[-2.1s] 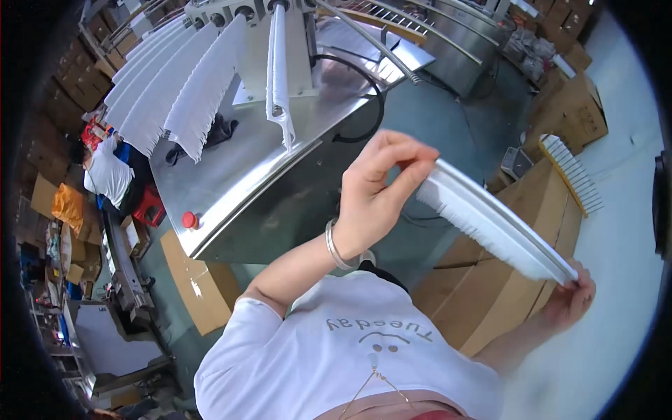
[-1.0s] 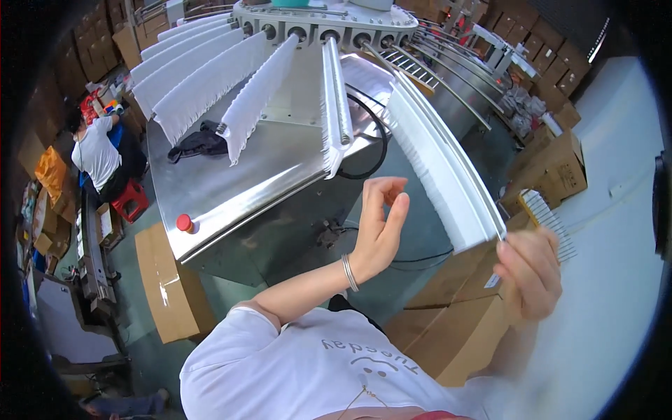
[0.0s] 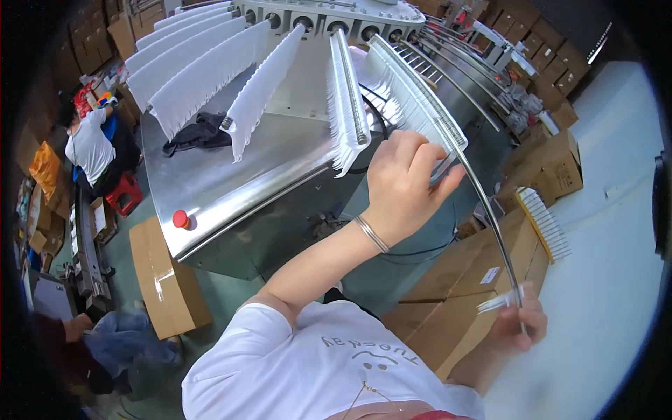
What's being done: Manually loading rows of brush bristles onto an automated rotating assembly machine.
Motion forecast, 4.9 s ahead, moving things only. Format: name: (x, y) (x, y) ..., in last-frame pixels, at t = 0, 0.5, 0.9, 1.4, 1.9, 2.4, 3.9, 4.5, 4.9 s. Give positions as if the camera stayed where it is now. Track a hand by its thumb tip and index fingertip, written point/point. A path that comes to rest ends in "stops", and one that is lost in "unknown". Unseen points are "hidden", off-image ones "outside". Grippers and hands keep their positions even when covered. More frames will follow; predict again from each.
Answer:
thin metal rod: (495, 226) (496, 238) (496, 216) (366, 291) (382, 297) (381, 272) (516, 209) (502, 145) (473, 105)
small white bristle tuft: (500, 302) (494, 323) (502, 306) (431, 274) hidden hidden (520, 233) (513, 167) (486, 116)
left hand: (448, 165)/(440, 158) (446, 160)/(443, 162) (460, 263)/(442, 248) (438, 294)/(452, 248) (420, 258)/(427, 237) (408, 218)/(410, 209) (520, 240)/(530, 225) (517, 172)/(521, 163) (487, 120)/(490, 108)
right hand: (521, 353)/(520, 315) (517, 351)/(514, 342) (534, 328)/(526, 316) (470, 257)/(460, 259) (434, 243)/(432, 222) (378, 322)/(403, 299) (533, 265)/(520, 261) (529, 185)/(518, 183) (504, 123)/(495, 126)

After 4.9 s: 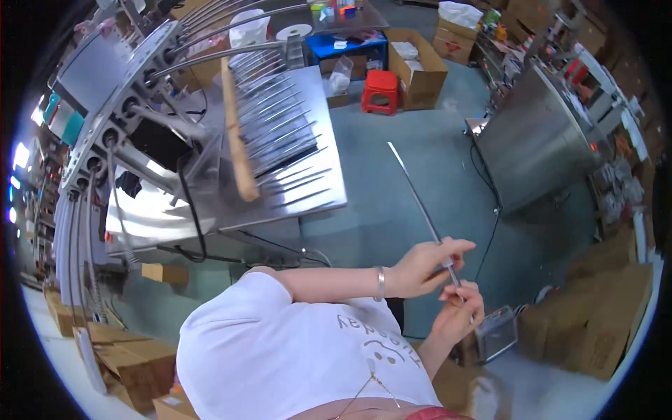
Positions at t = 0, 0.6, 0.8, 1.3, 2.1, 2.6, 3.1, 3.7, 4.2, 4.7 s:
thin metal rod: (430, 223) (438, 103) (399, 70) (307, 36) (291, 37) (297, 33) (285, 36) (311, 34) (284, 101) (213, 136)
small white bristle tuft: (446, 262) (464, 116) (426, 78) (328, 32) (301, 37) (309, 33) hidden hidden hidden hidden
empty wooden rack with metal pins: (235, 131) (235, 131) (235, 131) (235, 131) (235, 131) (235, 131) (235, 131) (235, 131) (235, 131) (228, 102)
row of white bristles: hidden hidden hidden hidden hidden hidden (298, 82) (322, 73) (287, 147) (240, 42)
left hand: (448, 270)/(471, 246) (469, 125)/(465, 99) (397, 91)/(377, 74) (230, 84)/(226, 85) (237, 85)/(234, 82) (245, 80)/(239, 81) (227, 88)/(230, 83) (298, 47)/(292, 47) (290, 136)/(293, 129) (299, 204)/(284, 194)
right hand: (479, 300)/(457, 291) (498, 124)/(485, 125) (458, 75)/(447, 78) (354, 21)/(347, 25) (318, 27)/(314, 28) (336, 16)/(331, 19) (326, 20)/(322, 22) (335, 14)/(333, 18) (282, 80)/(280, 80) (245, 73)/(243, 81)

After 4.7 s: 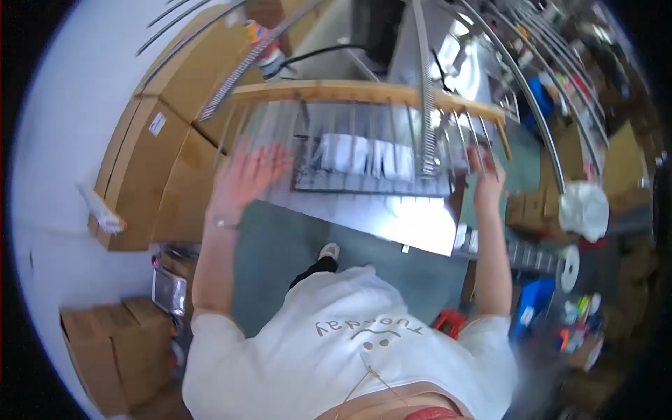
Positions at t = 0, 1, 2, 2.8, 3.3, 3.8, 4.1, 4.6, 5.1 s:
empty wooden rack with metal pins: (373, 94) (471, 187) (142, 118) stops
wooden rack filled with white bristles: (103, 210) (103, 210) (103, 210) (103, 212) (135, 234) (38, 160) hidden (62, 197) (102, 186)
left hand: (215, 147)/(245, 140) (357, 136)/(405, 127) (284, 347)/(292, 344) (57, 233)/(77, 237) (93, 206)/(104, 231) (95, 212)/(113, 217) (95, 217)/(111, 217) (106, 208)/(124, 209) (145, 151)/(149, 174)
right hand: (477, 151)/(469, 147) (546, 257)/(533, 252) (284, 87)/(267, 111) (207, 196)/(222, 219) (275, 225)/(305, 240) (247, 242)/(287, 271) (295, 360)/(308, 363) (321, 332)/(284, 338) (357, 314)/(321, 322)

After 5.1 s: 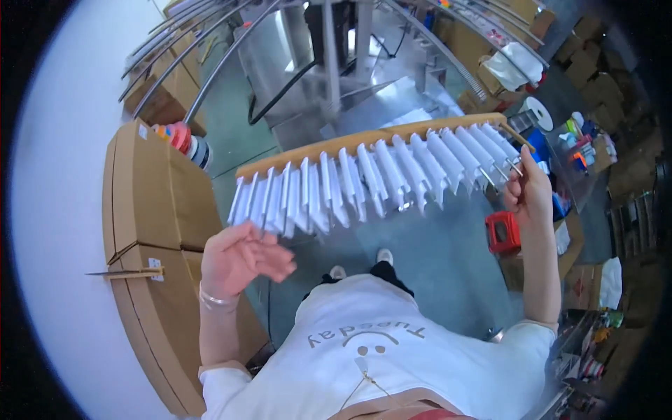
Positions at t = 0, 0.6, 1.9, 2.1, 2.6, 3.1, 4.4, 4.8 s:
thin metal rod: hidden hidden hidden hidden hidden hidden (435, 159) (403, 200)
wooden rack filled with white bristles: (373, 166) (415, 91) (397, 85) (400, 80) (402, 86) (403, 95) (391, 98) (391, 98)
row of white bristles: (413, 119) (413, 119) (413, 119) (413, 119) hidden hidden (430, 179) (408, 217)
left hand: (240, 223)/(274, 237) (296, 165)/(324, 164) (344, 128)/(373, 134) (360, 102)/(386, 118) (376, 126)/(403, 135) (364, 157)/(394, 161) (370, 194)/(369, 190) (365, 183)/(368, 176)
right hand: (527, 143)/(520, 171) (503, 72)/(501, 92) (482, 66)/(482, 82) (482, 68)/(481, 83) (480, 63)/(481, 78) (486, 69)/(480, 82) (486, 150)/(483, 151) (492, 248)/(478, 251)

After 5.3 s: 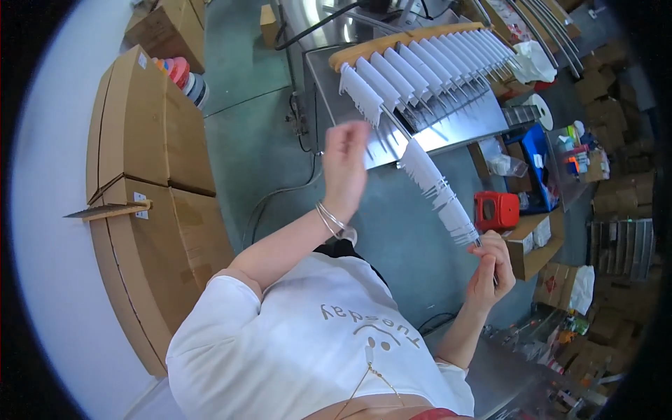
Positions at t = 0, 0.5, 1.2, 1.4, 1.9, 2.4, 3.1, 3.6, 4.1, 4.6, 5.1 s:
thin metal rod: (441, 181) (422, 152) (417, 142) (425, 155) (434, 233) (329, 263) (212, 190) (182, 98) (194, 19) (198, 4) outside
row of white bristles: (437, 192) (408, 158) (399, 141) (415, 159) (430, 247) (325, 255) (196, 184) (172, 91) (192, 8) outside outside
left hand: (366, 127)/(369, 123) (339, 76)/(344, 68) (347, 87)/(354, 83) (364, 106)/(368, 101) (384, 137)/(393, 150) (306, 178)/(320, 190) (187, 117)/(198, 122) (165, 51)/(182, 48) (159, 38)/(164, 39) (170, 1)/(172, 3) outside
right hand: (488, 254)/(475, 250) (474, 231)/(465, 233) (474, 208)/(458, 212) (487, 236)/(470, 236) (449, 315)/(448, 310) (346, 298)/(333, 291) (192, 106)/(191, 120) (172, 52)/(171, 59) outside outside outside

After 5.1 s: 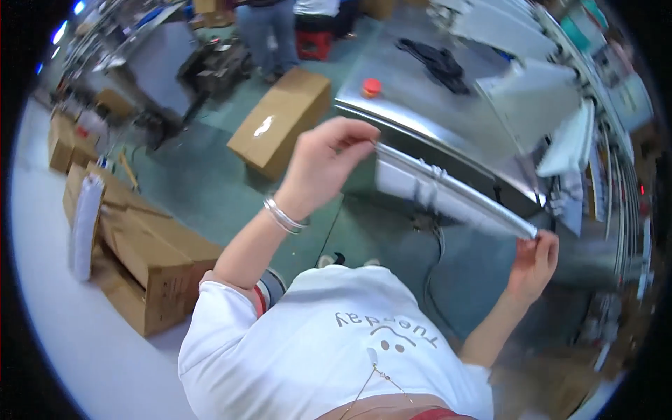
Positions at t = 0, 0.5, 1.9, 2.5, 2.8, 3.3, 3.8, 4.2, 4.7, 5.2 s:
thin metal rod: (457, 185) (513, 204) (503, 227) (503, 226) (505, 215) (533, 245) (577, 328) (585, 331) (594, 284) (614, 198)
row of white bristles: (452, 196) (503, 216) (512, 250) (512, 249) (494, 225) (521, 253) (564, 326) (573, 329) (580, 280) (604, 196)
left hand: (372, 150)/(378, 138) (453, 156)/(460, 143) (511, 225)/(519, 214) (509, 224)/(514, 212) (492, 157)/(495, 145) (471, 174)/(475, 172) (577, 241)/(582, 238) (610, 219)/(608, 226) (559, 217)/(564, 205) (525, 217)/(527, 205)
right hand: (550, 241)/(544, 237) (566, 264)/(559, 259) (558, 278)/(552, 272) (559, 278)/(553, 272) (563, 280)/(558, 275) (581, 316)/(576, 310) outside/(551, 416) outside (532, 383)/(543, 380) (590, 267)/(599, 263)

